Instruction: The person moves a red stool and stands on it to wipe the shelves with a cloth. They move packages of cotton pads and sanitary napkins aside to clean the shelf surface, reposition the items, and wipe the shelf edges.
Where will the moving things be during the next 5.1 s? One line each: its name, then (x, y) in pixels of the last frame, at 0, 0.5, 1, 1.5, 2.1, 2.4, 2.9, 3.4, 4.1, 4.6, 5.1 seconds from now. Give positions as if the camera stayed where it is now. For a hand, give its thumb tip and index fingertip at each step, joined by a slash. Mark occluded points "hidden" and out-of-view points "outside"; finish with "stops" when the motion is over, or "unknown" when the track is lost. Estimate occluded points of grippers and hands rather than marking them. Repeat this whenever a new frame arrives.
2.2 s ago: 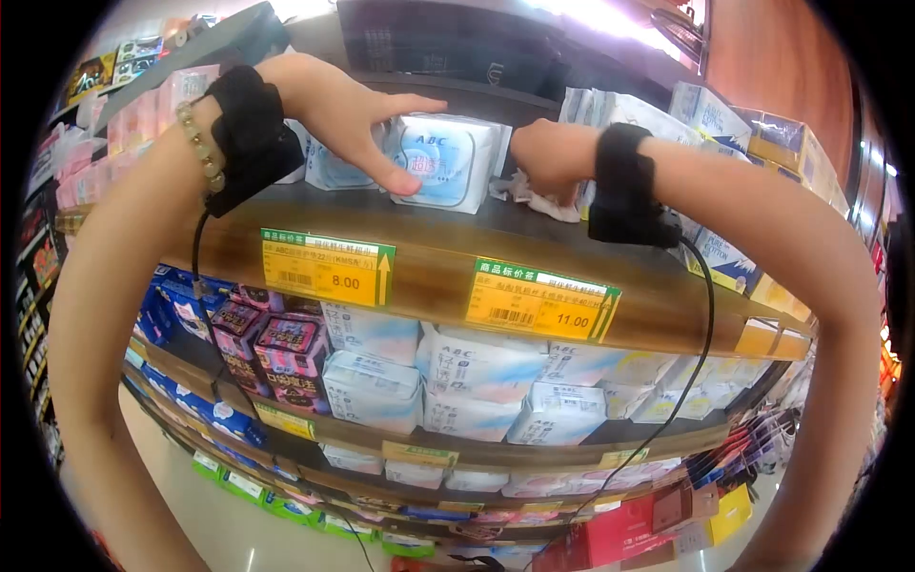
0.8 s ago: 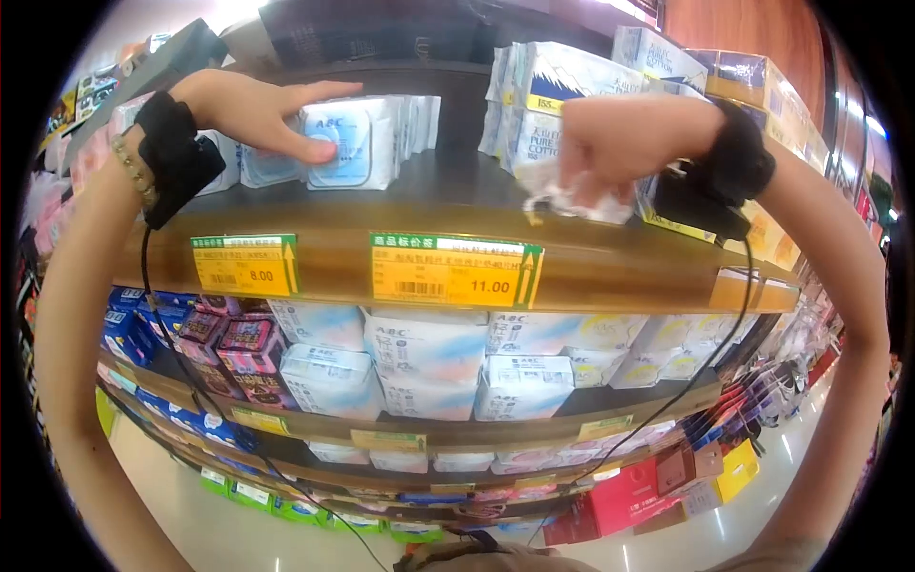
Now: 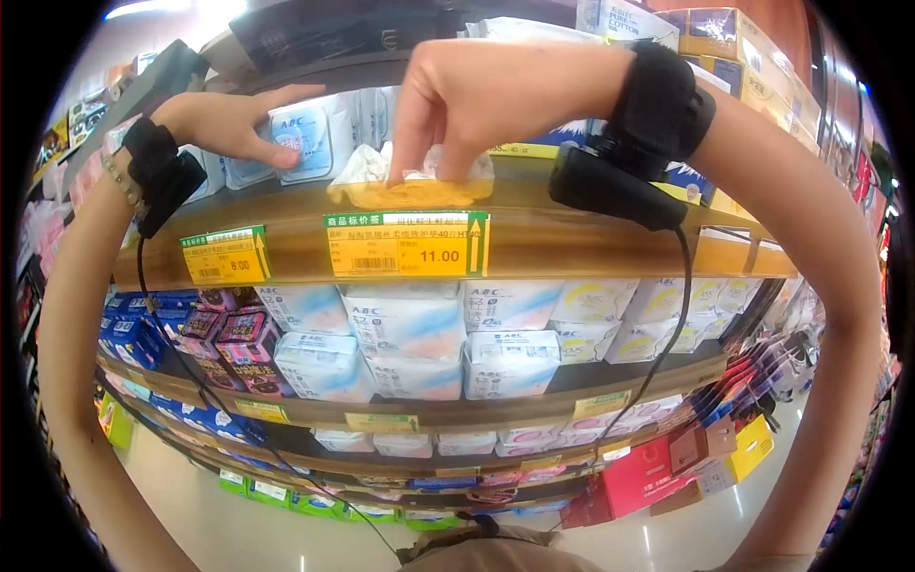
crumpled white cloth: (407, 174) (633, 184) (688, 189) (545, 169) (593, 173) stops
bunch of blue-white ABC pad packs: (312, 140) (314, 137) (316, 138) (312, 139) (356, 133) (453, 126) stops
bunch of blue-white ABC pad packs: (377, 114) (377, 114) (377, 114) (377, 114) (377, 114) (377, 114) (377, 114) (378, 115) (374, 115) (359, 119) (360, 120)
left hand: (293, 167)/(318, 87) (292, 169)/(320, 86) (289, 172)/(319, 89) (290, 178)/(322, 92) (317, 177)/(357, 117) (430, 160)/(440, 108) (330, 121)/(343, 62) (374, 103)/(383, 78) (408, 101)/(430, 77) (379, 100)/(415, 72) (429, 92)/(429, 72)
right hand: (446, 182)/(403, 171) (681, 203)/(653, 190) (718, 206)/(692, 192) (573, 162)/(544, 159) (634, 180)/(616, 167) (634, 180)/(617, 168) (633, 183)/(621, 172) (630, 182)/(620, 169) stops

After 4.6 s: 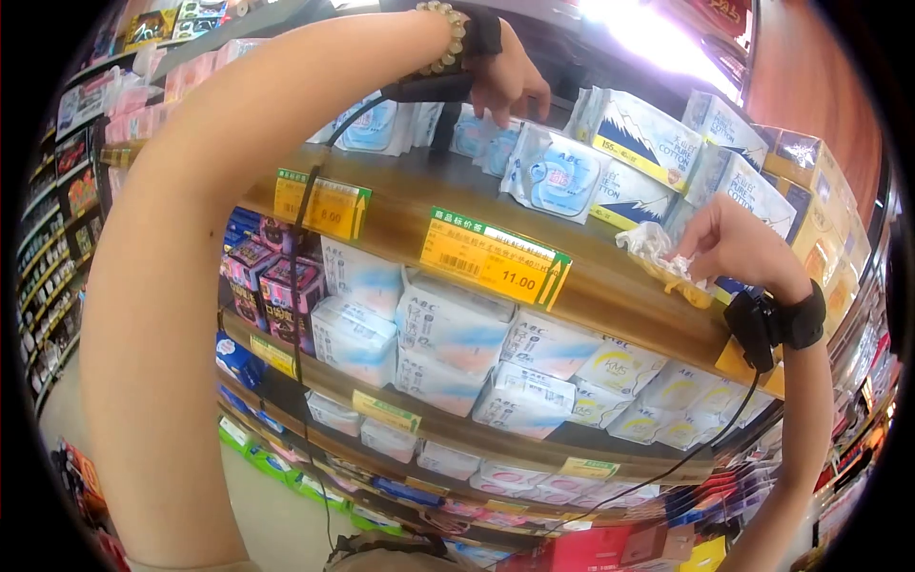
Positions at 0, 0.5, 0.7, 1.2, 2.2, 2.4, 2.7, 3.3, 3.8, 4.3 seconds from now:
bunch of blue-white ABC pad packs: (555, 173) (555, 173) (555, 173) (555, 173) (555, 173) (562, 178) (560, 173) (537, 169) (535, 173) (553, 96)
bunch of blue-white ABC pad packs: (478, 134) (477, 136) (478, 136) (487, 138) (525, 156) stops
left hand: (499, 125)/(535, 111) (546, 135)/(547, 116) (565, 134)/(550, 122) (493, 120)/(506, 107) (551, 138)/(549, 92) (558, 155)/(543, 114) (518, 166)/(535, 112) (505, 134)/(557, 111) (534, 182)/(565, 134) (515, 88)/(543, 52)

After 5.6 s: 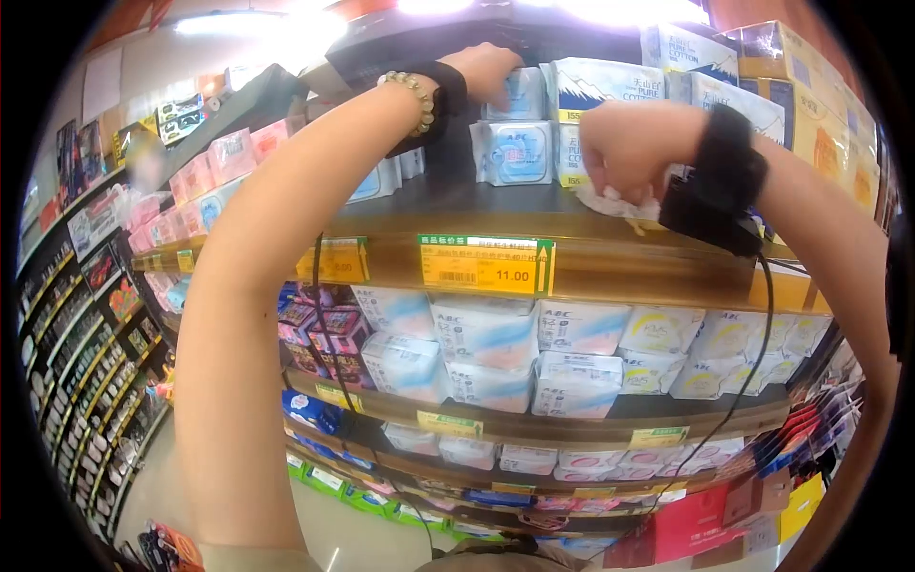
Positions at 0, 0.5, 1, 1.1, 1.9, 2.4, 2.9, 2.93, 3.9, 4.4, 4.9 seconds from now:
crumpled white cloth: (618, 203) (457, 198) (430, 182) (427, 178) (440, 175) (409, 208) (603, 211) (616, 210) (672, 215) stops
bunch of blue-white ABC pad packs: (372, 179) (364, 169) (374, 166) (377, 165) (377, 164) (372, 164) (372, 163) (372, 163) (367, 165) (369, 165) (490, 149)
left hand: (502, 108)/(510, 63) (359, 166)/(371, 114) (357, 194)/(385, 145) (358, 193)/(383, 141) (360, 179)/(374, 130) (357, 186)/(390, 141) (360, 187)/(397, 126) (361, 188)/(396, 125) (376, 161)/(369, 125) (377, 176)/(374, 125) (486, 165)/(506, 122)
right hand: (640, 185)/(621, 182) (449, 192)/(442, 191) (421, 176)/(426, 170) (426, 173)/(426, 167) (429, 168)/(426, 164) (424, 217)/(428, 215) (638, 218)/(625, 213) (649, 220)/(636, 214) (698, 223)/(687, 213) stops

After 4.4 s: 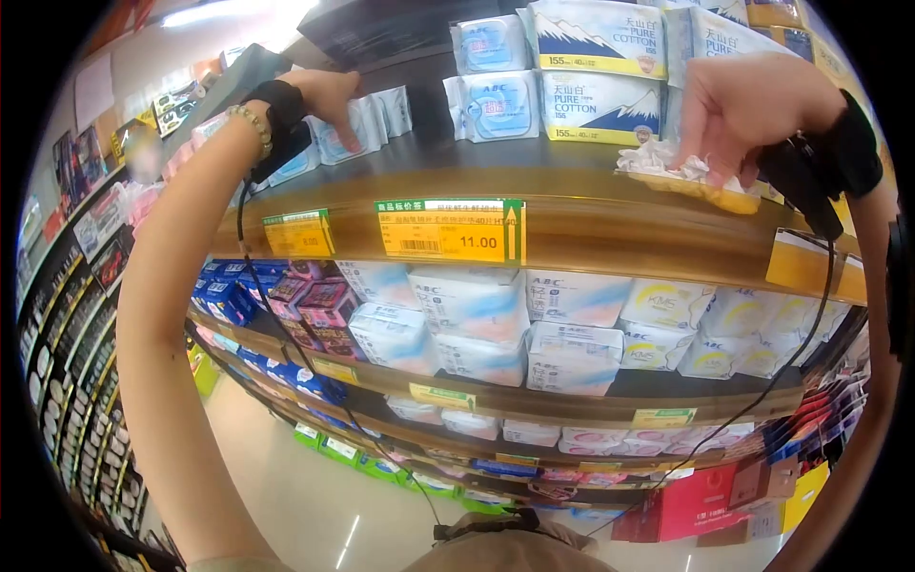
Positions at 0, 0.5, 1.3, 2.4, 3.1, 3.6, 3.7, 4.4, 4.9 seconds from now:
bunch of blue-white ABC pad packs: (347, 132) (456, 102) (486, 116) stops
blue-white ABC pad pack: (199, 198) (199, 198) (199, 198) (199, 198) (199, 198) (209, 195) (210, 194) (303, 154) (299, 158)
left hand: (353, 142)/(351, 91) (441, 118)/(478, 71) (465, 30)/outside (342, 127)/(355, 79) (238, 135)/(243, 115) (220, 190)/(222, 156) (221, 184)/(221, 153) (333, 133)/(313, 105) (321, 112)/(316, 88)

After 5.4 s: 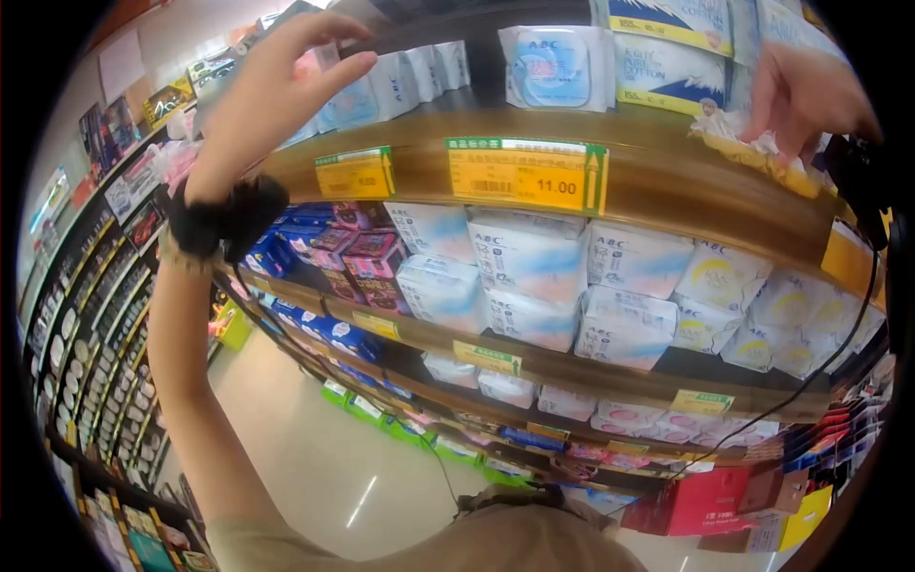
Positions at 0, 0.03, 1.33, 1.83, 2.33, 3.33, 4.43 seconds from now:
crumpled white cloth: (746, 146) (748, 146) (742, 161) (646, 564) outside outside (430, 568)
left hand: (367, 66)/(366, 43) (367, 72)/(364, 52) (457, 173)/(419, 108) (429, 155)/(434, 102) (248, 362)/(254, 319) (297, 538)/(302, 531) (285, 522)/(287, 518)
right hand: (783, 161)/(757, 134) (784, 161)/(759, 134) (831, 212)/(818, 183) unknown

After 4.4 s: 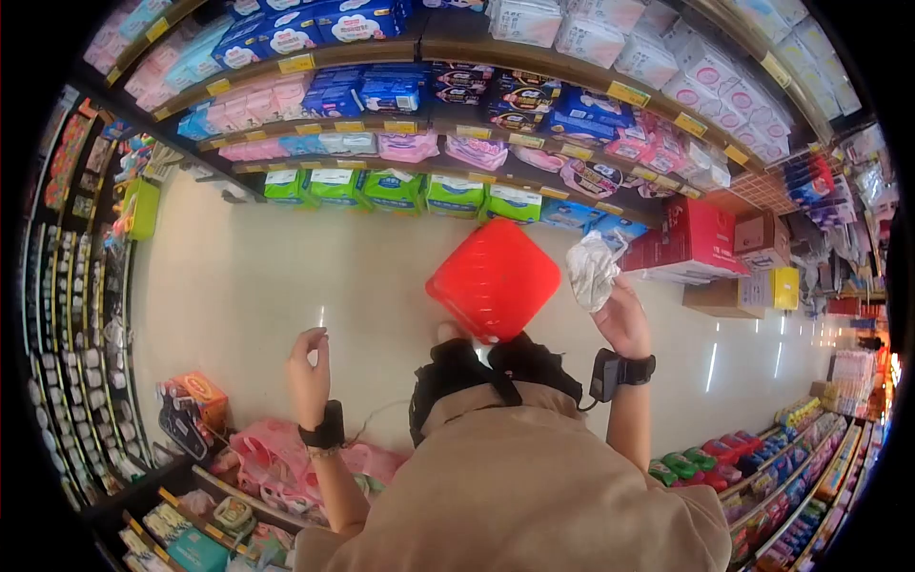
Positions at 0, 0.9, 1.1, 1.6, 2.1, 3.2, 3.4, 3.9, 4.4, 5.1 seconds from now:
crumpled white cloth: (593, 269) (570, 262) (570, 259) (767, 171) hidden hidden hidden hidden hidden hidden
left hand: (322, 336)/(321, 328) (333, 372)/(332, 360) (328, 366)/(326, 354) (264, 329)/(263, 315) (134, 50)/(147, 15) unknown
right hand: (607, 279)/(597, 255) (588, 271)/(579, 251) (586, 269)/(578, 248) (796, 179)/(779, 145) unknown

